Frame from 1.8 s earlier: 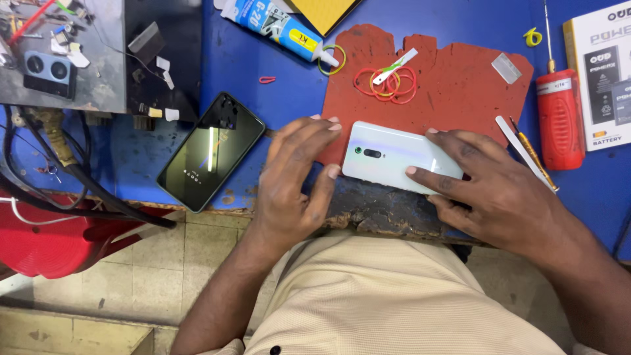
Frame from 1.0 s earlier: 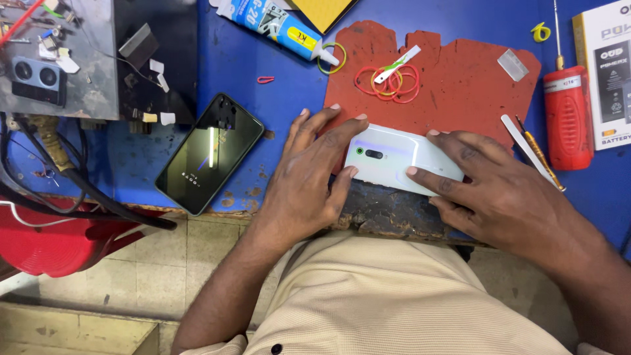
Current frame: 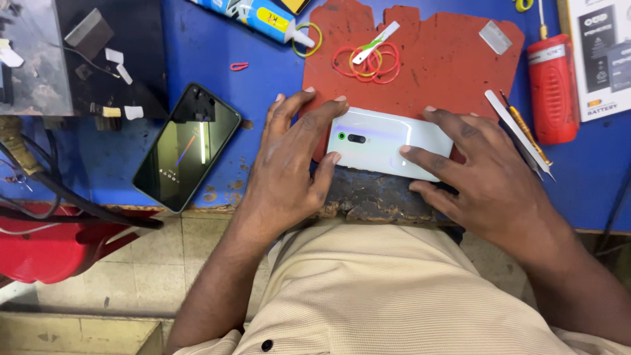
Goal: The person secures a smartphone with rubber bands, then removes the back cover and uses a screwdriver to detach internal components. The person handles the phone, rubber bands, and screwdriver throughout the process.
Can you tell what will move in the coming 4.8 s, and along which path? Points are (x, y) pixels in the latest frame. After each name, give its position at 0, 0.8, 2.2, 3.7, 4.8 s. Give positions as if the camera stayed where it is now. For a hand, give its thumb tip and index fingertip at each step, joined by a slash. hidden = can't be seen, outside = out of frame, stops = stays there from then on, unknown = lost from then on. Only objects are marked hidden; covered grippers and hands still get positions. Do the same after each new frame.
white smartphone: (390, 143) (440, 129) (347, 113) (268, 106) (313, 115)
left hand: (334, 157)/(341, 106) (426, 144)/(418, 116) (310, 92)/(317, 79) (270, 110)/(268, 82) (324, 132)/(299, 97)
right hand: (414, 190)/(405, 152) (464, 175)/(518, 90) (389, 163)/(377, 128) unknown

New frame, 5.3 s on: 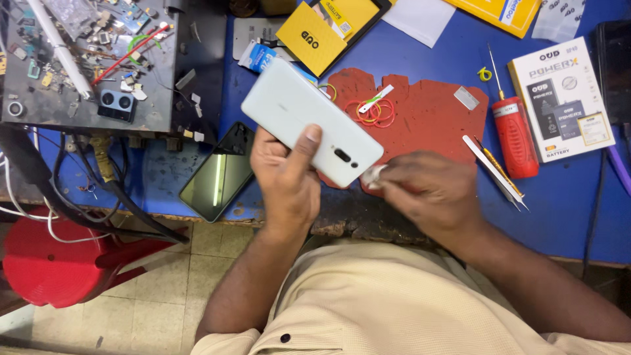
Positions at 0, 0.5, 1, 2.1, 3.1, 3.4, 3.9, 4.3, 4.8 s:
white smartphone: (312, 122) (320, 117) (341, 122) (352, 184) (323, 156) (304, 136) (317, 136) (342, 143) (378, 143)
small white cloth: (374, 177) (401, 165) (384, 169) (436, 127) (358, 169) (360, 208) (407, 148) (386, 158) (386, 158)
left hand: (317, 130)/(299, 110) (320, 126)/(302, 110) (323, 135)/(309, 117) (362, 161)/(354, 143) (321, 131)/(310, 120) (288, 109)/(283, 99) (297, 107)/(292, 94) (316, 111)/(309, 110) (338, 147)/(327, 112)
right hand: (386, 182)/(383, 175) (412, 162)/(399, 156) (386, 151)/(384, 135) (444, 114)/(442, 101) (365, 169)/(361, 156) (374, 202)/(370, 194) (440, 147)/(432, 140) (358, 184)/(338, 170) (410, 162)/(412, 135)

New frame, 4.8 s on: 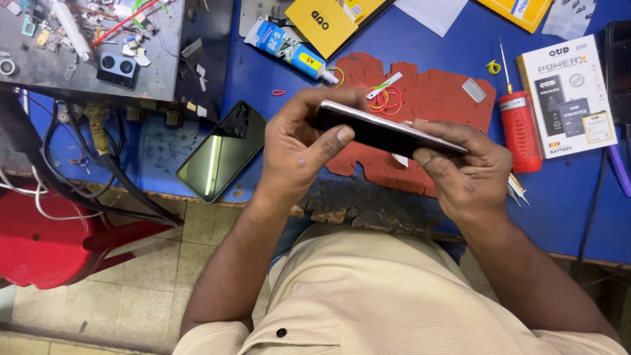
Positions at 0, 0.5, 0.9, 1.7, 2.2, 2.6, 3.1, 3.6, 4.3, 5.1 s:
white smartphone: (390, 131) (374, 149) (368, 152) (346, 147) (348, 151) (315, 156) (338, 170) (372, 181) (373, 164) (343, 133)
red rubber band: hidden hidden hidden hidden hidden (408, 112) (381, 126) (361, 180) (427, 125) (310, 113)
left hand: (351, 132)/(341, 96) (356, 140)/(354, 126) (357, 135)/(356, 118) (346, 121)/(342, 101) (348, 137)/(349, 109) (324, 142)/(332, 126) (351, 165)/(354, 121) (373, 195)/(390, 161) (378, 175)/(396, 139) (328, 131)/(336, 99)
right hand: (419, 154)/(424, 126) (405, 172)/(402, 134) (394, 175)/(400, 133) (374, 175)/(391, 136) (373, 181)/(395, 141) (406, 122)/(410, 109) (393, 127)/(397, 121) (389, 213)/(382, 150) (463, 160)/(445, 128) (399, 159)/(408, 130)

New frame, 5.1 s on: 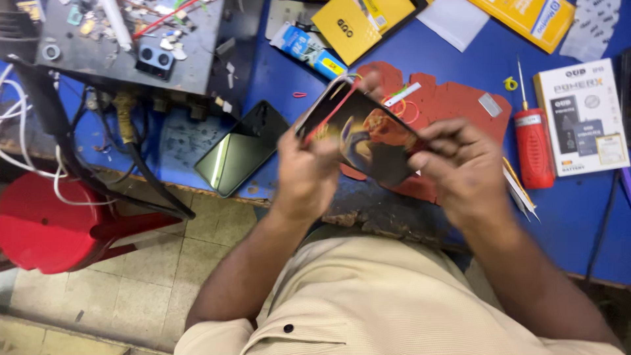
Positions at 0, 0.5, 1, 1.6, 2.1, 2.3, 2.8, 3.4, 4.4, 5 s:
white smartphone: (363, 133) (333, 177) (327, 161) (388, 166) (355, 167) (379, 163) (366, 180) (376, 161) (357, 162) (300, 117)
red rubber band: (331, 111) (333, 218) (331, 202) (341, 205) (352, 208) (353, 212) (356, 221) hidden (352, 199) (346, 175)
red rubber band: hidden (403, 105) (377, 112) (386, 169) (420, 144) (416, 145) (435, 164) (374, 161) (360, 147) (267, 86)
red rubber band: hidden hidden hidden hidden hidden hidden hidden hidden (403, 133) (322, 114)
left hand: (351, 129)/(358, 99) (345, 171)/(360, 157) (338, 154)/(346, 119) (382, 184)/(404, 158) (372, 164)/(392, 149) (384, 177)/(401, 147) (384, 179)/(401, 165) (355, 181)/(365, 150) (375, 162)/(384, 134) (297, 104)/(283, 80)
right hand: (415, 162)/(425, 134) (403, 94)/(399, 85) (383, 111)/(387, 106) (403, 197)/(395, 136) (520, 158)/(505, 167) (439, 172)/(435, 143) (536, 146)/(521, 177) (397, 200)/(380, 187) (415, 133)/(415, 133) (386, 201)/(403, 196)

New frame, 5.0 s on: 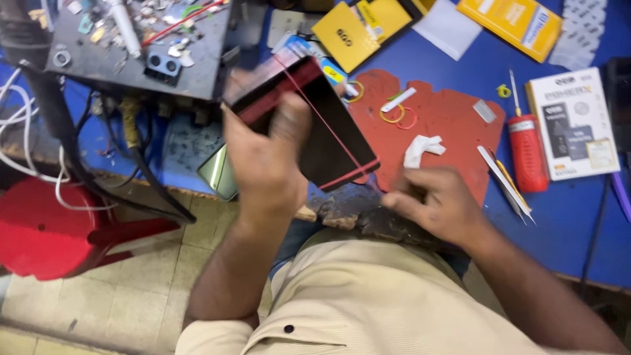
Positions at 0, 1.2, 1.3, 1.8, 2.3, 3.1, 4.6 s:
white smartphone: (306, 120) (398, 172) (401, 174) (359, 160) (355, 176) (341, 168) (356, 157)
red rubber band: (350, 175) hidden hidden (388, 201) (353, 219) (351, 202) (362, 200)
red rubber band: (276, 91) (398, 173) (401, 175) (344, 138) (356, 142) (338, 147) (354, 137)
red rubber band: (323, 120) (416, 190) (418, 190) (371, 154) (343, 177) (327, 166) (338, 156)
yellow rubber band: (353, 91) (353, 91) (353, 91) (353, 91) (353, 91) (393, 156) (386, 175)
left hand: (304, 108)/(290, 86) (412, 190)/(422, 157) (415, 192)/(424, 159) (347, 153)/(352, 110) (369, 180)/(378, 166) (358, 171)/(363, 158) (374, 169)/(363, 110)
right hand: (386, 203)/(402, 199) (435, 178)/(420, 150) (440, 175)/(425, 152) (384, 190)/(404, 145) (370, 116)/(365, 103) (409, 151)/(406, 155) (401, 203)/(387, 152)

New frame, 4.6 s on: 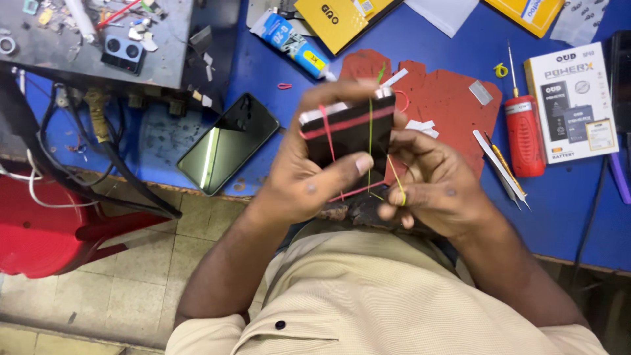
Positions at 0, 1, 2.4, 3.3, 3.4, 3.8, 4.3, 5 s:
white smartphone: (350, 144) (317, 153) (375, 150) (384, 163) (379, 162) (337, 146) (379, 172) (369, 151)
red rubber band: (357, 190) (305, 121) hidden hidden hidden hidden hidden (348, 207)
red rubber band: (348, 122) (341, 197) hidden (395, 155) (399, 158) (336, 136) (357, 124) (383, 108)
red rubber band: (330, 144) (307, 162) (378, 136) (365, 137) (363, 137) (358, 137) (368, 146) (381, 156)
yellow rubber band: (383, 163) (338, 148) (355, 154) (348, 174) (373, 158) (304, 150) (326, 149) (353, 148)
yellow rubber band: (389, 95) (389, 95) (379, 154) (442, 128) (413, 192) (416, 158) (362, 177) (368, 157)
left hand: (369, 158)/(358, 93) (334, 147)/(335, 110) (340, 182)/(337, 132) (366, 179)/(376, 148) (358, 180)/(364, 150) (359, 182)/(370, 161) (357, 182)/(365, 151) (330, 138)/(380, 141)
right hand: (399, 192)/(385, 138) (416, 109)/(414, 97) (382, 171)/(384, 164) (513, 149)/(481, 94) (420, 233)/(403, 168) (507, 154)/(497, 162) (373, 188)/(380, 154) (409, 160)/(411, 149)

